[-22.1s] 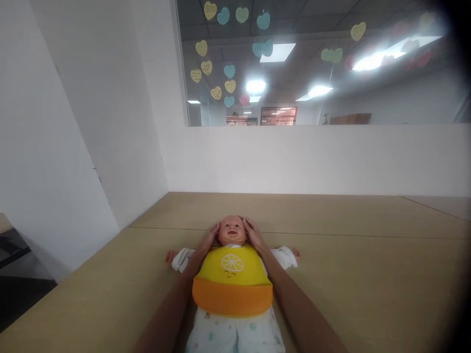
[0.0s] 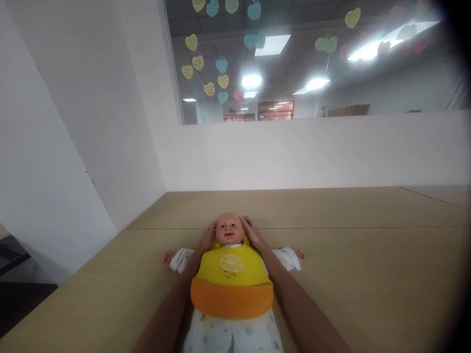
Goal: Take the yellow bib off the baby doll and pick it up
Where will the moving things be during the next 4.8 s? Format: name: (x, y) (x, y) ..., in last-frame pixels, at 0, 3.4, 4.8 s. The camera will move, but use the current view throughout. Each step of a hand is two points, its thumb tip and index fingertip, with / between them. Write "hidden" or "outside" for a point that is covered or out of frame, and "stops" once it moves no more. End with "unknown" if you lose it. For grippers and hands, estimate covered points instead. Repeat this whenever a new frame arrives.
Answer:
yellow bib with orange pocket: (232, 281) (421, 342) (421, 342)
baby doll in white pajamas: (232, 290) (243, 313) (243, 313)
left hand: (222, 227)/(223, 222) outside outside
right hand: (240, 217)/(238, 222) outside outside

